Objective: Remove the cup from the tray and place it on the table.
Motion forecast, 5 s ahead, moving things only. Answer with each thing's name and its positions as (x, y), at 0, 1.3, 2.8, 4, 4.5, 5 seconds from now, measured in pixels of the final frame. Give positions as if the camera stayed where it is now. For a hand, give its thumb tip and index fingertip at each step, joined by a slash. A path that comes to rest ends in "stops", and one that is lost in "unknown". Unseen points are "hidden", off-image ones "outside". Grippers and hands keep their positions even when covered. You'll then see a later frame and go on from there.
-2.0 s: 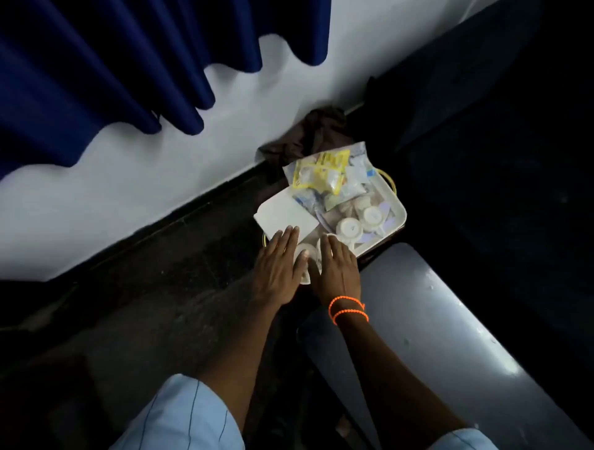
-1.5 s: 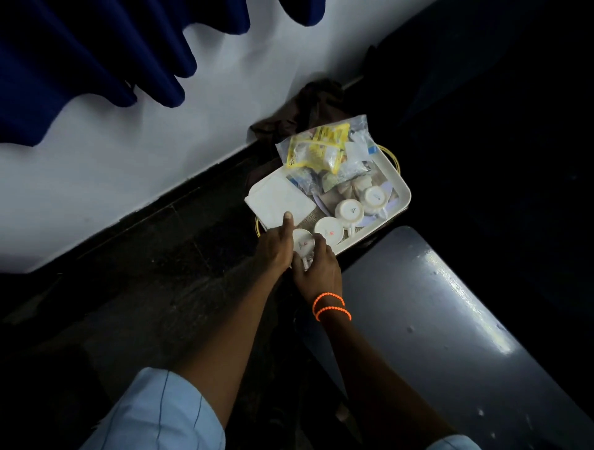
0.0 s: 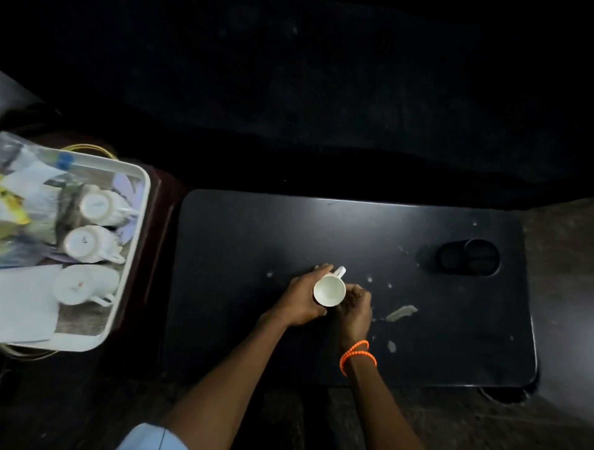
plain white mug: (85, 285) (80, 283) (288, 290) stops
small white patterned teacup: (91, 244) (91, 244) (91, 244) (96, 259) (228, 259) (254, 284)
left hand: (323, 314)/(327, 266) (31, 269)/(72, 275) (305, 305)/(276, 270) (72, 256)/(84, 253) (235, 283)/(212, 251) (265, 300)/(242, 278)
right hand: (351, 294)/(341, 290) (71, 268)/(78, 289) (296, 257)/(288, 278) (109, 219)/(107, 248) (221, 219)/(220, 245) (246, 245)/(247, 271)

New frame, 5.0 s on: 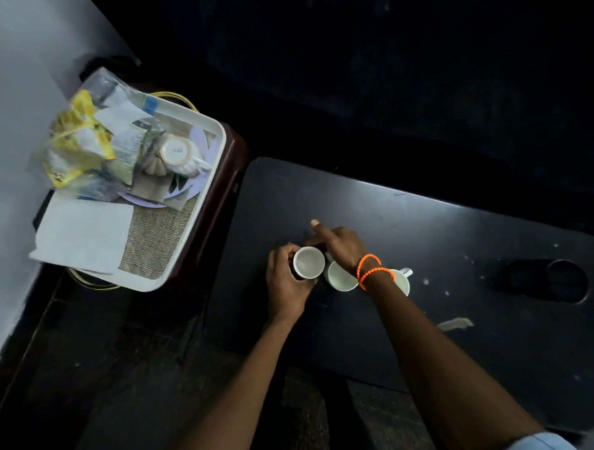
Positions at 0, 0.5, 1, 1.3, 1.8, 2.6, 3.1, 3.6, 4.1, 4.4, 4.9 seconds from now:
plain white mug: (399, 283) (399, 283) (399, 283) (399, 283) (399, 283) (399, 283) (399, 283) (402, 295) (407, 302) (412, 342) (420, 361)
small white patterned teacup: (180, 155) (180, 155) (178, 154) (180, 157) (276, 180) (346, 239) stops
left hand: (318, 280)/(300, 253) (269, 264)/(263, 234) (154, 151)/(174, 160) (151, 146)/(174, 157) (275, 193)/(251, 164) (338, 248)/(346, 230) (371, 286)/(377, 279) (398, 315)/(390, 286) (386, 308)/(391, 286) (387, 343)/(406, 323) (399, 361)/(409, 342)
right hand: (312, 220)/(306, 247) (295, 196)/(295, 225) (181, 133)/(182, 147) (183, 125)/(180, 143) (302, 135)/(283, 159) (367, 209)/(354, 232) (399, 232)/(379, 251) (436, 265)/(406, 285) (453, 284)/(412, 292) (463, 332)/(417, 331) (474, 357)/(430, 351)

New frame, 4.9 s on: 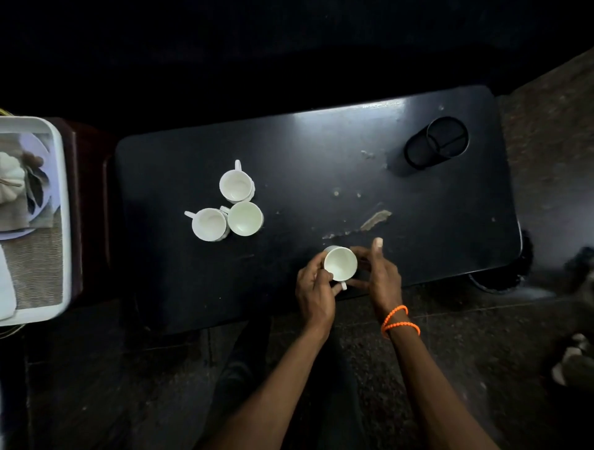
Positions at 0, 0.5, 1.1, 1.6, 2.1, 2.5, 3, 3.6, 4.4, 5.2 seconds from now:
plain white mug: (244, 219) (244, 219) (244, 219) (253, 238) (251, 233) (261, 243) (256, 277) (261, 288) stops
small white patterned teacup: (237, 186) (237, 186) (237, 186) (237, 186) (237, 186) (237, 186) (237, 186) (237, 186) (243, 185) (322, 199)
left hand: (325, 273)/(330, 252) (274, 258)/(275, 246) (220, 227)/(231, 223) (219, 238)/(232, 239) (217, 242)/(241, 245) (217, 239)/(236, 239) (228, 262)/(241, 256) (233, 276)/(248, 268) (220, 137)/(240, 171) (302, 154)/(319, 187)
right hand: (379, 239)/(350, 252) (365, 225)/(347, 231) (253, 190)/(250, 216) (259, 205)/(256, 209) (255, 215)/(253, 203) (272, 223)/(270, 246) (271, 266)/(265, 268) (275, 279)/(269, 278) (254, 154)/(237, 180) (342, 157)/(315, 186)

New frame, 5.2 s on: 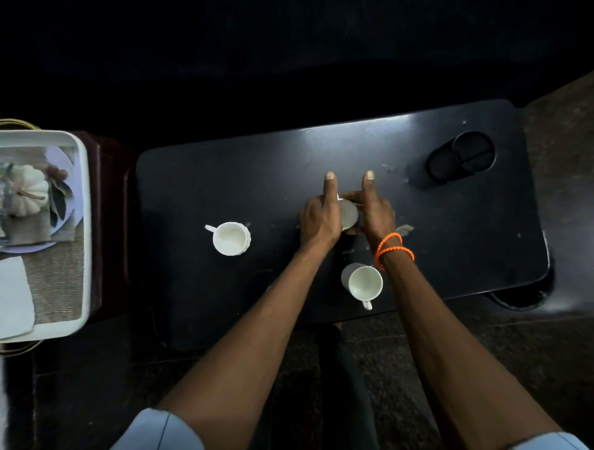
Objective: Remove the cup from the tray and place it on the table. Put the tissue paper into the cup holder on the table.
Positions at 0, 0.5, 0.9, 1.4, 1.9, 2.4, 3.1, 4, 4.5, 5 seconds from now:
small white patterned teacup: (231, 238) (231, 238) (230, 239) (271, 236) (265, 231) stops
white tissue paper: (15, 297) (15, 297) (15, 297) (15, 297) (15, 297) (15, 297) (15, 297) (15, 297) (15, 297) (0, 295)
left hand: (330, 170)/(343, 202) (273, 190)/(290, 198) (188, 228)/(223, 236) (241, 204)/(265, 219) (250, 208)/(258, 217) (275, 247)/(254, 221) (304, 303)/(267, 278) (231, 250)/(209, 240) (13, 274)/outside outside
right hand: (368, 172)/(339, 201) (358, 168)/(348, 191) (236, 201)/(240, 226) (298, 200)/(273, 224) (294, 200)/(279, 221) (325, 224)/(343, 199) (335, 292)/(355, 263) (271, 224)/(289, 209) (46, 258)/(50, 236) outside/(2, 257)

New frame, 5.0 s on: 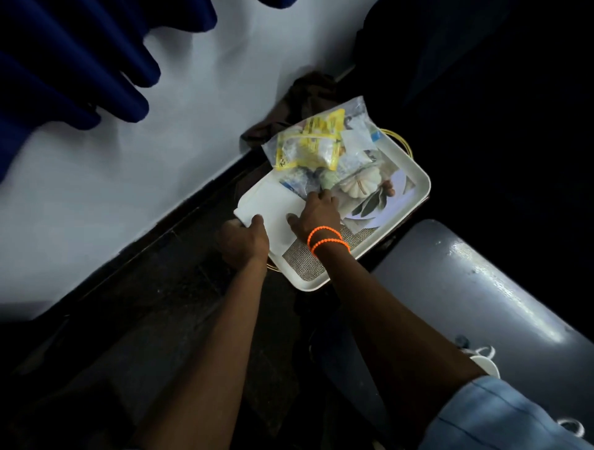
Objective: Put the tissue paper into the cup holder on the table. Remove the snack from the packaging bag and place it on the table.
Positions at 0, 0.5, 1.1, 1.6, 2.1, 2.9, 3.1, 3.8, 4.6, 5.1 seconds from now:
white tissue paper: (271, 210) (310, 193) (481, 278) outside outside outside outside outside outside outside
left hand: (257, 216)/(252, 224) (296, 166)/(294, 166) (483, 276)/(467, 268) outside outside outside outside outside outside outside/(585, 320)
right hand: (289, 215)/(309, 200) (335, 179)/(329, 191) (494, 292)/(486, 277) outside outside outside outside outside outside outside

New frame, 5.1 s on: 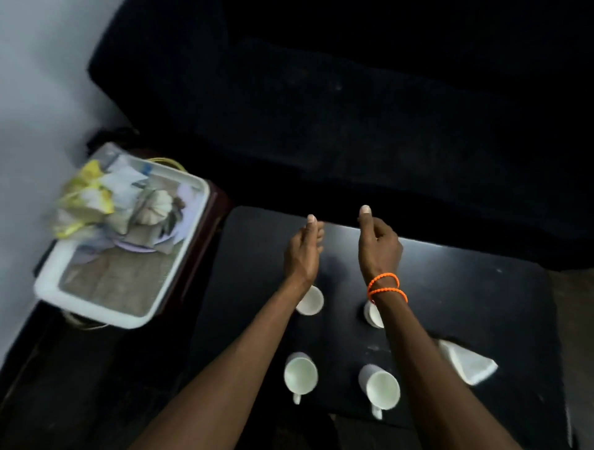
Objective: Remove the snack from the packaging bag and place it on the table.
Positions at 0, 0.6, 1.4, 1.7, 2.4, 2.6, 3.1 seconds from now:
clear zip bag with blue seal: (100, 198) (100, 198) (130, 224) (154, 228) (237, 266) (242, 268) (265, 276)
yellow snack packet: (82, 199) (82, 199) (129, 232) (150, 243) (241, 274) hidden hidden
left hand: (310, 218)/(323, 224) (110, 193)/(135, 204) (56, 160)/(76, 191) (125, 198)/(133, 216) (225, 246)/(227, 242) (240, 252)/(247, 253) (263, 261)/(270, 256)
right hand: (368, 207)/(354, 229) (124, 184)/(127, 194) (145, 178)/(139, 199) (169, 178)/(146, 199) (266, 221)/(251, 239) (244, 219)/(261, 232) (269, 255)/(271, 253)

